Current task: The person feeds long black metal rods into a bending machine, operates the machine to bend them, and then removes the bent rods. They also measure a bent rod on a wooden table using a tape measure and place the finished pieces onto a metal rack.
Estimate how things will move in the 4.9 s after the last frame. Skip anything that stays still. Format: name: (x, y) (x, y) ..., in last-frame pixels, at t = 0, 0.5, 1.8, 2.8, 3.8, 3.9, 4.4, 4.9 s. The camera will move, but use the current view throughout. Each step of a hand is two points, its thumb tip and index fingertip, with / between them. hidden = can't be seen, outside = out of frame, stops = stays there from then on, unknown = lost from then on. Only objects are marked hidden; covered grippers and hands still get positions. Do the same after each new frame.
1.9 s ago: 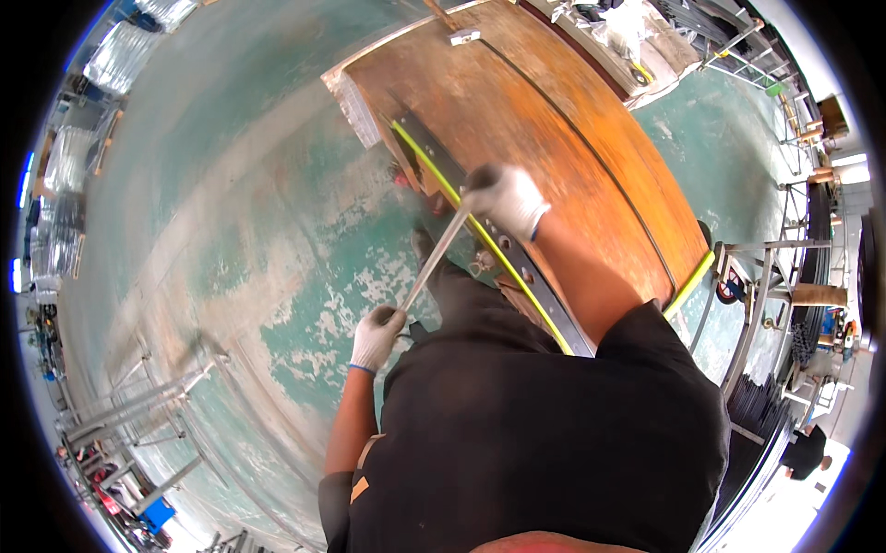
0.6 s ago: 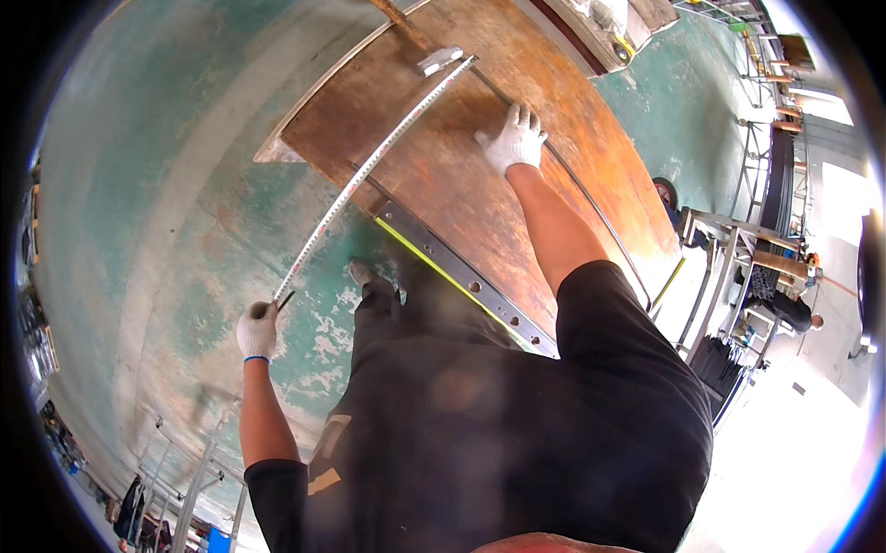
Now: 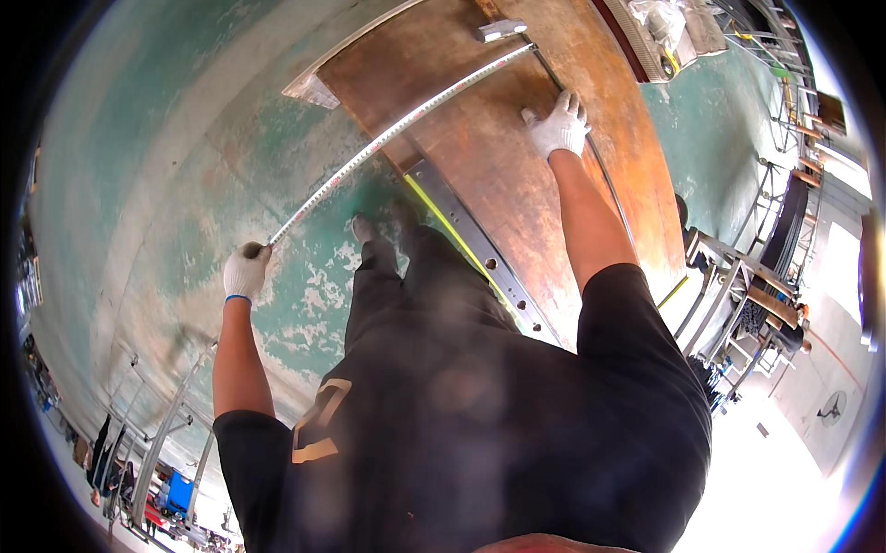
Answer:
tape measure: (253, 252) (267, 268) (548, 328) (647, 353) (606, 317) stops
U-shaped black metal rod: (604, 169) (618, 204) (638, 271) (661, 354) (654, 279) (651, 273) (640, 262) (637, 255)
left hand: (267, 248)/(261, 250) (281, 264)/(281, 266) (573, 342)/(563, 330) (655, 363)/(650, 353) (564, 362)/(556, 355) (559, 362)/(551, 353) (580, 354)/(580, 347) (582, 351)/(578, 345)
right hand: (527, 112)/(571, 91) (528, 125)/(568, 103) (639, 312)/(640, 301) (651, 373)/(652, 361) (636, 282)/(633, 275) (634, 280)/(631, 273) (636, 293)/(638, 282) (637, 293)/(639, 281)

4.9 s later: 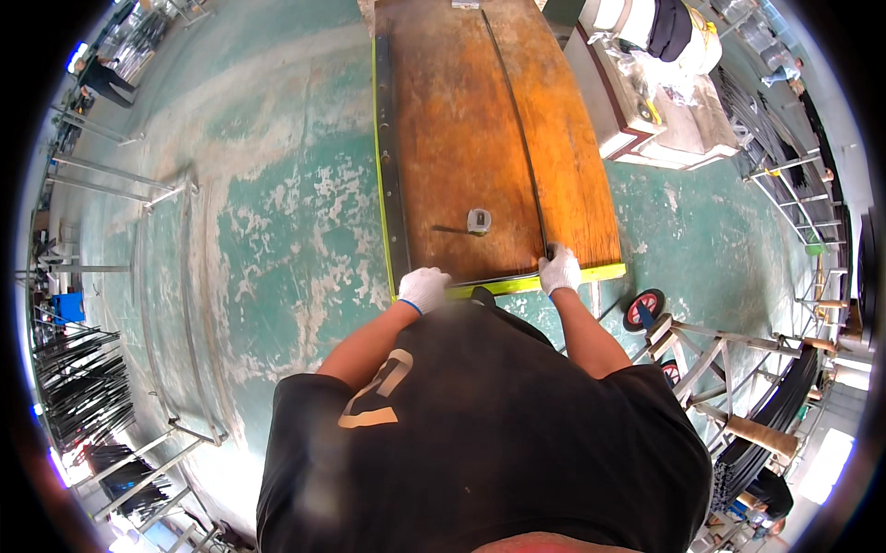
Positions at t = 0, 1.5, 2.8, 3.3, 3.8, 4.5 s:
U-shaped black metal rod: (527, 149) (531, 188) (356, 132) (516, 139) (525, 139) (528, 148)
left hand: (444, 296)/(443, 287) (439, 305)/(441, 296) (403, 205)/(410, 176) (404, 264)/(404, 257) (408, 264)/(402, 245) (437, 291)/(443, 283)
right hand: (545, 259)/(551, 247) (491, 294)/(491, 284) (466, 226)/(457, 241) (537, 227)/(539, 232) (544, 228)/(547, 226) (481, 294)/(479, 282)

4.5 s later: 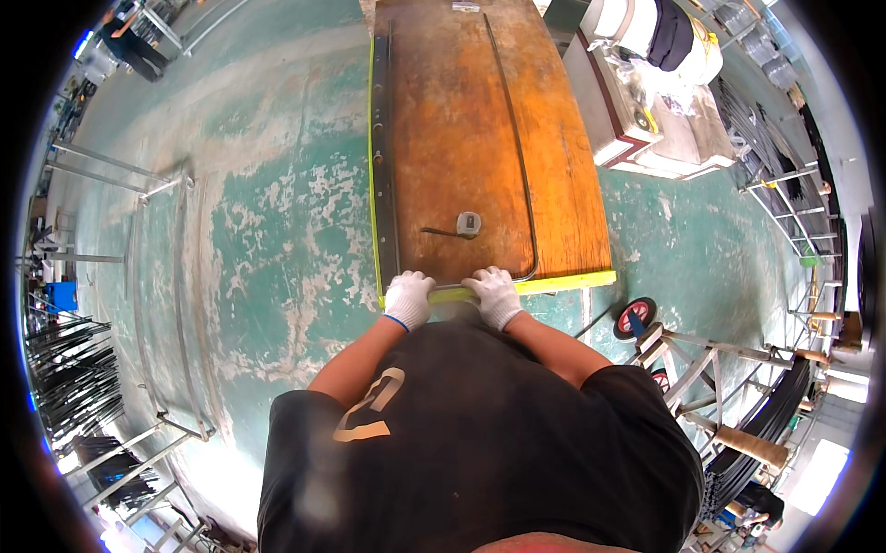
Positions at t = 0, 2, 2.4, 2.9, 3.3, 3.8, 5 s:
tape measure: (468, 224) (468, 224) (468, 224) (468, 224) (467, 224) (378, 272) (266, 118)

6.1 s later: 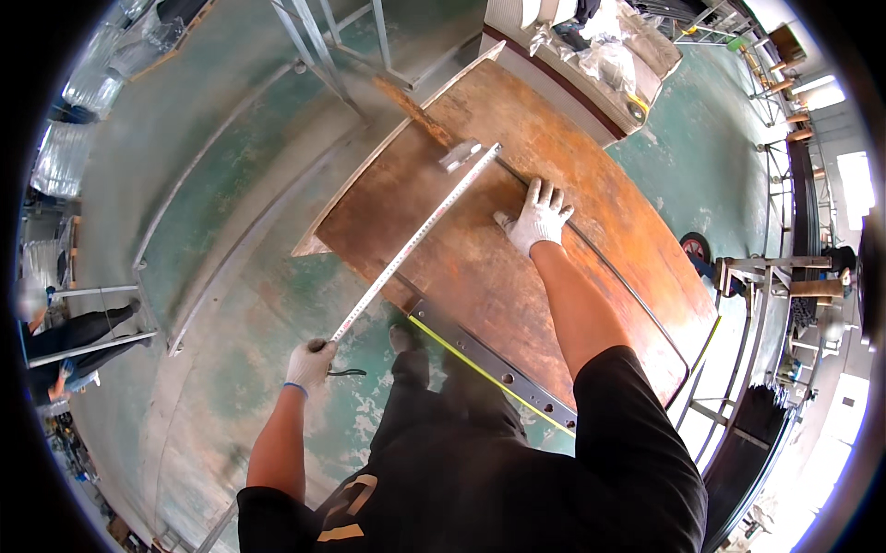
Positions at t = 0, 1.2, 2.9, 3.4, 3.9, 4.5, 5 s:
tape measure: (318, 348) (332, 357) (480, 342) (480, 342) hidden hidden hidden
U-shaped black metal rod: (609, 265) (608, 257) hidden outside outside outside outside
left hand: (333, 345)/(332, 353) (352, 348)/(349, 360) (380, 463)/(374, 452) outside outside outside outside

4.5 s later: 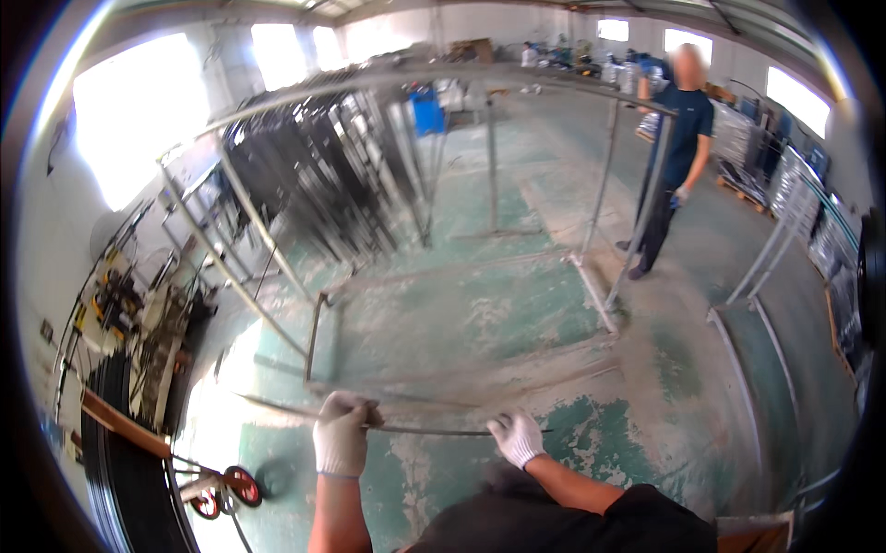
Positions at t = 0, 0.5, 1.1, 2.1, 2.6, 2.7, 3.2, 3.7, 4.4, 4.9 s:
U-shaped black metal rod: (408, 430) (221, 331) (165, 288) (165, 182) (196, 143) (204, 135) (247, 94) hidden hidden hidden
left hand: (363, 408)/(360, 405) (326, 391)/(322, 376) (227, 368)/(227, 366) (205, 302)/(210, 302) (215, 275)/(220, 277) (217, 266)/(222, 269) (242, 266)/(245, 268) (255, 257)/(257, 260) (250, 267)/(252, 269) (250, 271)/(252, 273)
right hand: (490, 423)/(500, 414) (212, 329)/(222, 342) (158, 276)/(163, 287) (166, 189)/(168, 190) unknown

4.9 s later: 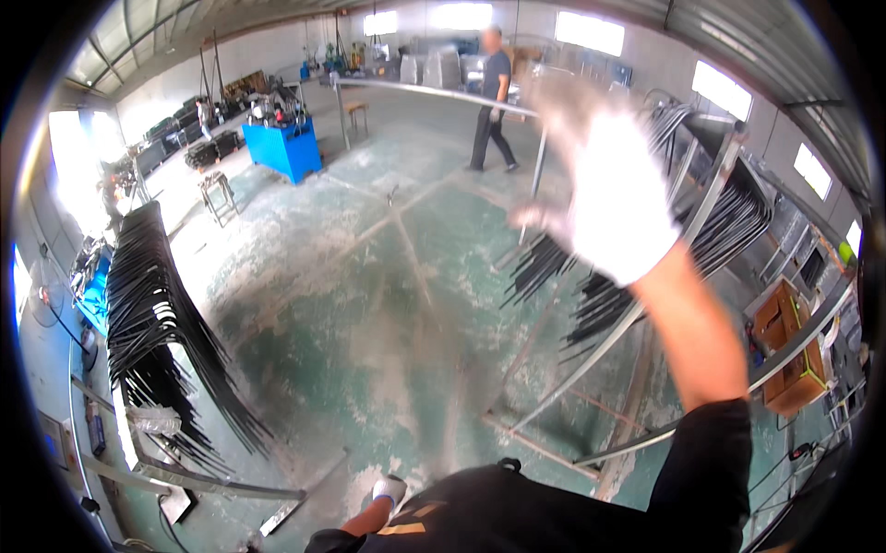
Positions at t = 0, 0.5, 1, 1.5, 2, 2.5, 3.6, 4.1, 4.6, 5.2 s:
left hand: (400, 484)/(397, 484) (418, 479)/(418, 479) (577, 343)/(567, 333) (655, 308)/(645, 287) (642, 312)/(641, 301) (642, 311)/(642, 299) (632, 309)/(622, 294) (473, 423)/(464, 419) (416, 448)/(414, 449) (412, 351)/(410, 356)
right hand: (526, 202)/(538, 97) (733, 330)/(746, 328) (792, 346)/(792, 346) (786, 352)/(786, 348) (788, 351)/(791, 346) (788, 351)/(791, 344) (786, 321)/(782, 328) (782, 305)/(783, 314) (625, 443)/(630, 447) (522, 331)/(523, 334)

